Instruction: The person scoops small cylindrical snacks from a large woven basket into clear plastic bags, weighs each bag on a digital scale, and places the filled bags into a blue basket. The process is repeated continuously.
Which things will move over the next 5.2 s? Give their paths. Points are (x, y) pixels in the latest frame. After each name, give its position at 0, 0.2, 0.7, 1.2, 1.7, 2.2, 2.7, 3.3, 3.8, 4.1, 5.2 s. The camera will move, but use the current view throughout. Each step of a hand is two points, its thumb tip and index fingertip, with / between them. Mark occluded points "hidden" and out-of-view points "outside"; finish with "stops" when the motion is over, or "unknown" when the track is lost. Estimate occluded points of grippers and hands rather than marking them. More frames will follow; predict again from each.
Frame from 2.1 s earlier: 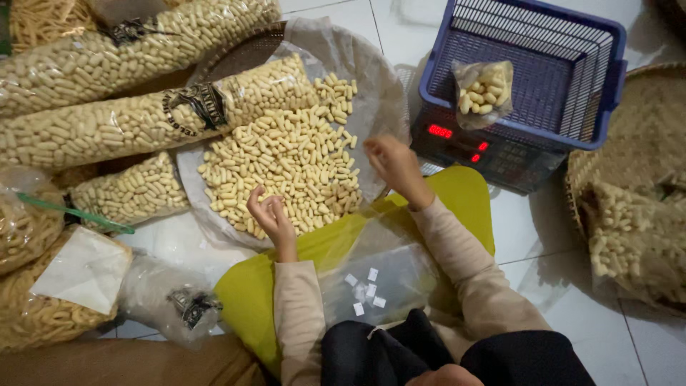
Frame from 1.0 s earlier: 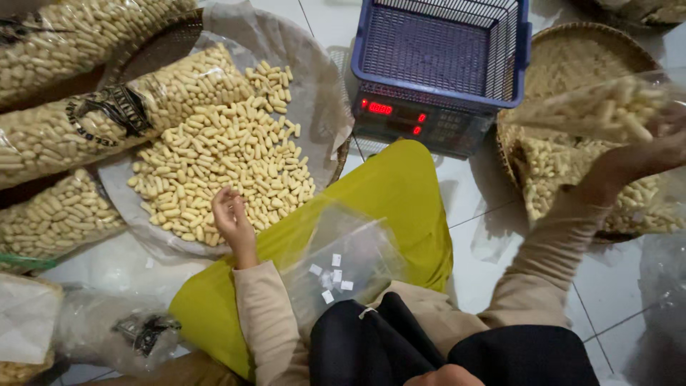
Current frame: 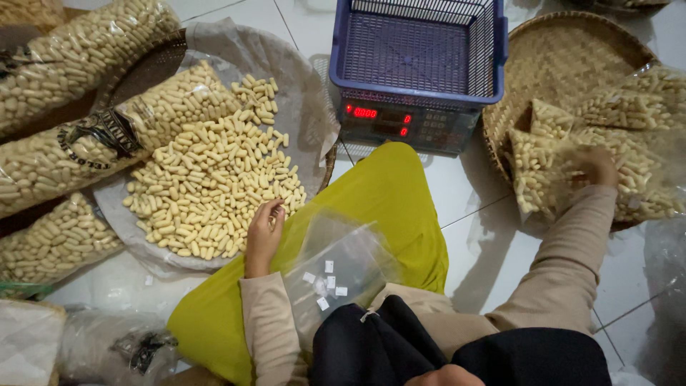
small clear bag of snacks: (557, 169) (567, 150) (581, 157) (589, 163) (568, 155) (541, 145) (499, 158) stops
small clear bag of snacks: hidden hidden hidden hidden hidden hidden hidden (282, 243) (253, 235) (255, 224) (250, 216)
left hand: (282, 211)/(280, 202) (281, 212)/(279, 202) (282, 212)/(280, 202) (283, 214)/(281, 202) (282, 214)/(280, 201) (281, 214)/(278, 203) (292, 228)/(290, 223) (242, 221)/(243, 214) (224, 213)/(230, 205) (240, 209)/(238, 200) (229, 215)/(225, 208)
right hand: (570, 144)/(568, 150) (617, 127)/(618, 133) (633, 159)/(635, 168) (674, 175)/(658, 164) (584, 180)/(605, 191) (541, 138)/(548, 134) (519, 151)/(531, 142) (301, 212)/(295, 202) (249, 207)/(247, 207) (251, 199)/(251, 201) (242, 185)/(249, 177)

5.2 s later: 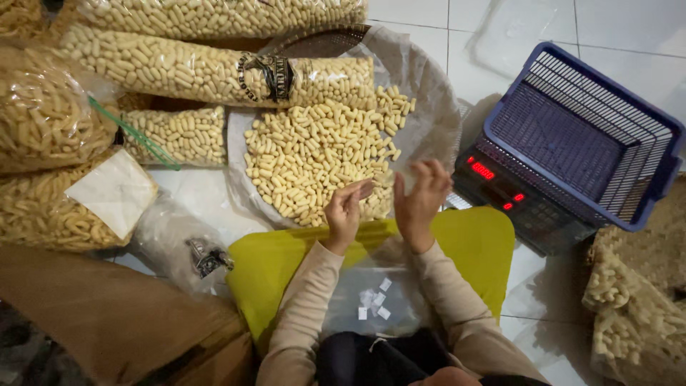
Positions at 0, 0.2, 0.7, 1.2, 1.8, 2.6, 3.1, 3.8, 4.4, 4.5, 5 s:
small clear bag of snacks: (373, 202) (380, 206) (371, 203) (369, 199) (365, 189) (330, 169) (251, 168) (312, 176) (323, 174) (323, 173) (333, 177)
left hand: (357, 191)/(358, 184) (364, 211)/(379, 202) (367, 198)/(371, 189) (367, 196)/(373, 189) (363, 204)/(374, 189) (334, 194)/(336, 198) (232, 188)/(230, 177) (337, 176)/(339, 169) (322, 168)/(324, 163) (321, 169)/(323, 162) (323, 174)/(326, 170)
right hand: (399, 174)/(410, 171) (390, 181)/(397, 191) (371, 194)/(377, 197) (371, 198)/(377, 200) (363, 223)/(363, 217) (353, 204)/(343, 186) (297, 205)/(276, 180) (347, 163)/(352, 147) (360, 164)/(365, 139) (360, 166)/(374, 135) (354, 193)/(351, 171)

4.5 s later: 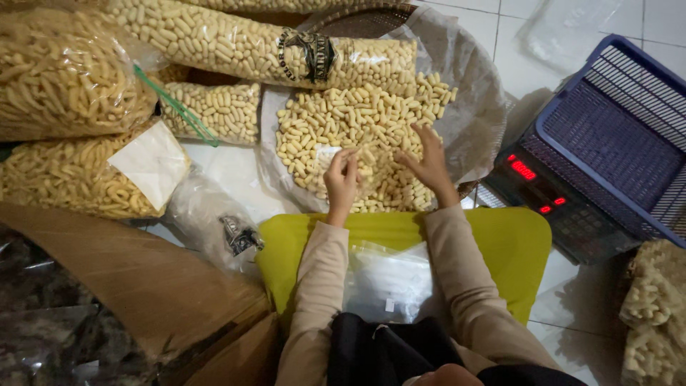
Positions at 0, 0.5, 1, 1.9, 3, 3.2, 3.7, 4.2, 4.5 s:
left hand: (355, 158)/(357, 152) (356, 164)/(359, 160) (373, 177)/(371, 156) (330, 167)/(330, 164) (341, 163)/(339, 152) (328, 162)/(331, 157) (325, 163)/(331, 162) (368, 182)/(354, 169) (359, 175)/(349, 167)
right hand: (394, 158)/(410, 128) (382, 185)/(380, 163) (393, 157)/(402, 143) (378, 216)/(366, 184) (394, 135)/(400, 116) (380, 143)/(396, 108) (377, 175)/(377, 160) (363, 148)/(359, 131) (381, 161)/(383, 149)

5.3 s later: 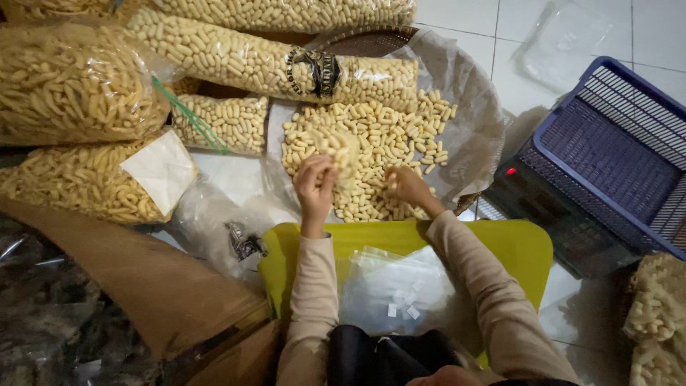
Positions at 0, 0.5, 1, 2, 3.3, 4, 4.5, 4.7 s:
small clear bag of snacks: (338, 150) (354, 156) (355, 150) (369, 161) (600, 158) (605, 155) (613, 150) (613, 150)
left hand: (335, 166)/(332, 162) (364, 184)/(359, 179) (353, 174)/(345, 171) (364, 185)/(360, 178) (349, 169)/(342, 154) stops
right hand: (385, 191)/(384, 178) (356, 155)/(356, 128) (386, 159)/(399, 146) (367, 155)/(371, 136) outside/(682, 167) (636, 177)/(648, 158) (508, 158)/(512, 155) (401, 182)/(418, 161)

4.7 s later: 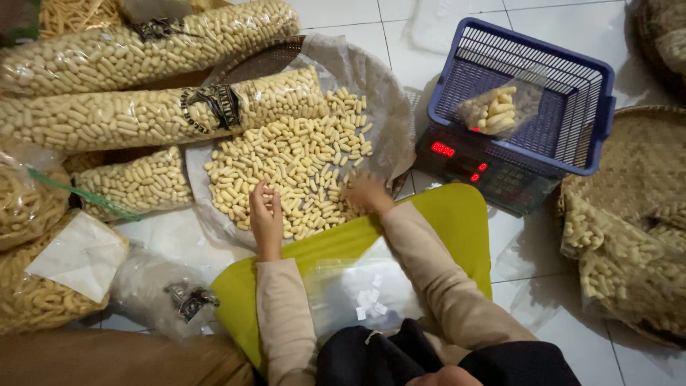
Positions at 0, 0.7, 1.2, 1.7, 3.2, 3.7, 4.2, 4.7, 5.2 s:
small clear bag of snacks: (496, 109) (496, 109) (496, 109) (496, 109) (496, 109) (496, 109) (496, 109) (496, 109) (564, 114)
left hand: (277, 193)/(265, 179) (280, 194)/(267, 180) (281, 193)/(269, 179) (283, 192)/(271, 178) (283, 194)/(271, 178) (281, 196)/(270, 181) (286, 196)/(277, 183) (292, 197)/(291, 191) (309, 233)/(306, 225)
right hand: (337, 187)/(347, 162) (325, 193)/(324, 183) (322, 199)/(319, 186) (504, 93)/(502, 92) (422, 150)/(421, 145) (358, 187)/(352, 167) (360, 199)/(357, 189) (551, 98)/(593, 107) (664, 126)/(646, 124)

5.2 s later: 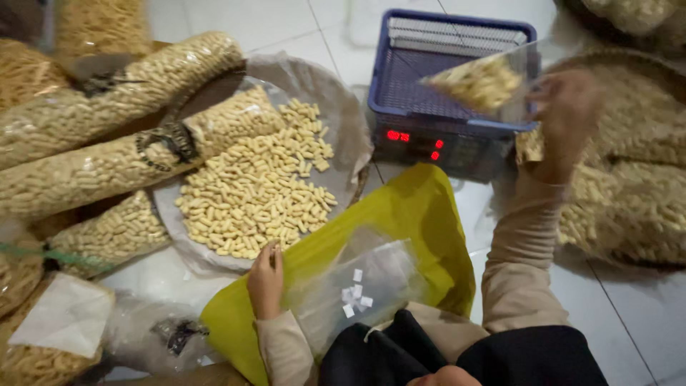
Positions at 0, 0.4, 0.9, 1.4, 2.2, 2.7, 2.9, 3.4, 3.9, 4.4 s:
small clear bag of snacks: (485, 84) (642, 136) (575, 158) (564, 164) stops
left hand: (277, 252)/(274, 245) (305, 300)/(297, 289) (281, 329)/(273, 313) (278, 319)/(271, 295) (318, 250)/(315, 242) (300, 258)/(298, 254) (300, 256)/(295, 256) (296, 255)/(288, 254) (307, 281)/(295, 271) (335, 288)/(318, 269)
right hand: (571, 75)/(557, 77) outside/(672, 143) (613, 160)/(625, 165) (427, 164)/(431, 145) (334, 210)/(331, 205) (338, 209)/(333, 199) (337, 208)/(330, 197) (332, 203)/(317, 191) (336, 205)/(330, 197) (337, 208)/(328, 197)

